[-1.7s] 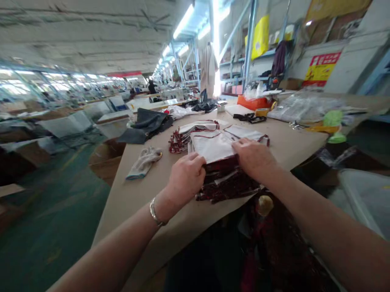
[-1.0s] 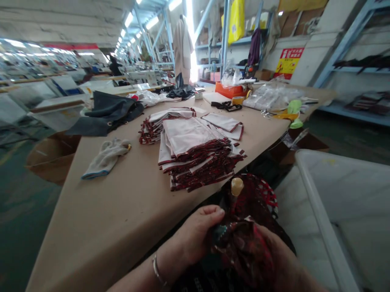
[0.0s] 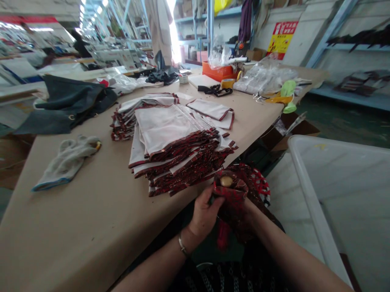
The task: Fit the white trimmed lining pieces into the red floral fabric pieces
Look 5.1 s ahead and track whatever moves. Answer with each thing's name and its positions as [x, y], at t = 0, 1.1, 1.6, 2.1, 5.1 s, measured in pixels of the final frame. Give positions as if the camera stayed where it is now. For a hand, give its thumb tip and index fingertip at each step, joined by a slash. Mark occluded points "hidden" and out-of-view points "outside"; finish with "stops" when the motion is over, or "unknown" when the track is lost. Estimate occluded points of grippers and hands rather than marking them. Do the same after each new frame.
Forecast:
red floral stocking with white lining: [232, 199] [290, 133] [244, 218] [243, 235] hidden
red floral stocking with white lining: [166, 127] [166, 127] [165, 126] [162, 137] [223, 187]
left hand: [222, 197]/[220, 187] [144, 149]/[147, 144] [149, 152]/[158, 152] [137, 174]/[142, 174] [201, 195]/[197, 200]
right hand: [225, 190]/[224, 193] [282, 134]/[268, 130] [239, 169]/[239, 159] [197, 142]/[189, 134] [232, 188]/[227, 182]

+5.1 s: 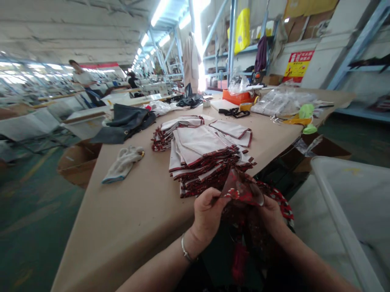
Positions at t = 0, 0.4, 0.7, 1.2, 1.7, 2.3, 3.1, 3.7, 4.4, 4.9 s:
red floral stocking with white lining: [244, 195] [259, 216] [268, 228] [251, 225] stops
red floral stocking with white lining: [198, 141] [198, 141] [199, 138] [208, 135] [195, 143] [195, 138] [200, 134] [192, 139] [187, 140] [197, 133]
left hand: [225, 198]/[222, 201] [202, 154]/[204, 151] [207, 153]/[211, 157] [202, 144]/[203, 148] [194, 161]/[196, 161] [196, 149]/[202, 155] [189, 134]/[194, 136] [186, 156]/[185, 149] [181, 155]/[188, 152] [182, 150]/[186, 147]

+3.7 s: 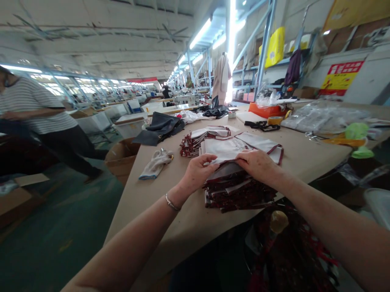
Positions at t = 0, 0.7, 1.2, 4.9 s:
red floral stocking with white lining: [225, 151] [222, 151] [231, 145] [305, 268]
red floral stocking with white lining: hidden hidden [233, 169] [226, 164]
left hand: [220, 166]/[218, 159] [214, 165]/[221, 163] [215, 160]/[219, 158] [208, 189]/[215, 182]
right hand: [237, 160]/[236, 164] [221, 164]/[220, 156] [252, 144]/[245, 133] [321, 235]/[323, 234]

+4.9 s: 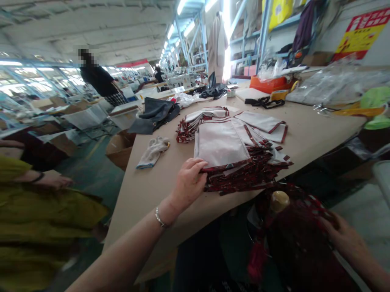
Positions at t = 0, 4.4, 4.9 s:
red floral stocking with white lining: [221, 146] hidden [291, 222]
left hand: [203, 173]/[210, 165] [224, 137]/[227, 136] [251, 124]/[246, 123]

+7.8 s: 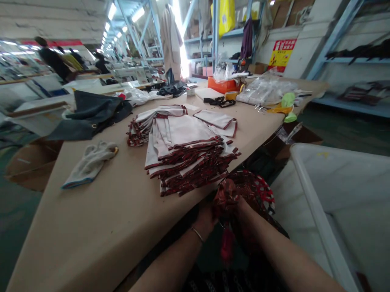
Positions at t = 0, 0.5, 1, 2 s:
red floral stocking with white lining: [227, 199] [232, 191] [217, 199] [249, 213]
left hand: [220, 196]/[219, 203] [218, 191]/[222, 195] [206, 207]/[210, 205] [173, 146]/[179, 146]

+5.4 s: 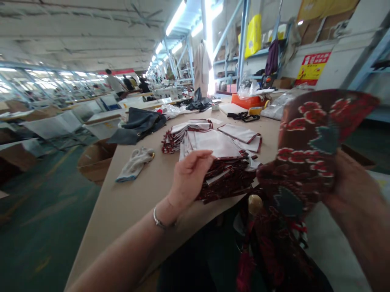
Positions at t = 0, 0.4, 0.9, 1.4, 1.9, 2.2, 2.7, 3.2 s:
red floral stocking with white lining: [308, 154] [280, 239] [275, 243] stops
red floral stocking with white lining: [213, 144] [214, 144] [221, 142] [217, 142] [213, 149] [208, 149] [206, 150] [204, 154]
left hand: [211, 160]/[213, 154] [220, 159]/[220, 159] [215, 150]/[216, 155] [213, 144]/[215, 149] [208, 159]/[212, 164] [203, 162]/[205, 159] [193, 168]/[201, 167] [187, 183]/[194, 181]
right hand: [314, 150]/[299, 145] [291, 217]/[290, 216] [227, 150]/[223, 146] [225, 149]/[225, 156] [222, 155]/[218, 159] [215, 163]/[217, 167] [212, 168]/[215, 170] [232, 163]/[226, 160]

